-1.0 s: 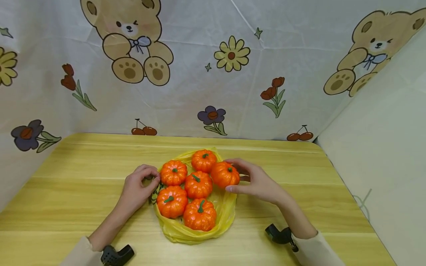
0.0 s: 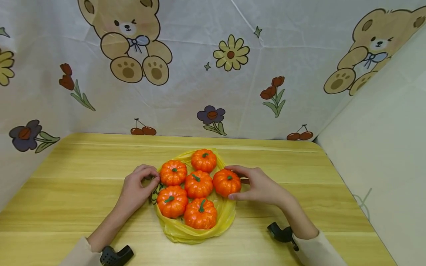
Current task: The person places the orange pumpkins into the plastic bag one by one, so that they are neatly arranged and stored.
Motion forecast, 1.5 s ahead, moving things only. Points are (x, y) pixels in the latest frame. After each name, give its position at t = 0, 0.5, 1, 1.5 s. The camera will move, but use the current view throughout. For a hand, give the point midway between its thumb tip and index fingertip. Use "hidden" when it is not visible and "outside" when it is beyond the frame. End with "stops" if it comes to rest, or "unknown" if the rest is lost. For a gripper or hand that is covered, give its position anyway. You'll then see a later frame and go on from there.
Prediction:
small orange pumpkin: (226, 183) (227, 182) (228, 177) (231, 173)
yellow plastic bag of pumpkins: (196, 198) (198, 197) (200, 193) (205, 189)
right hand: (229, 183) (230, 181) (231, 176) (234, 171)

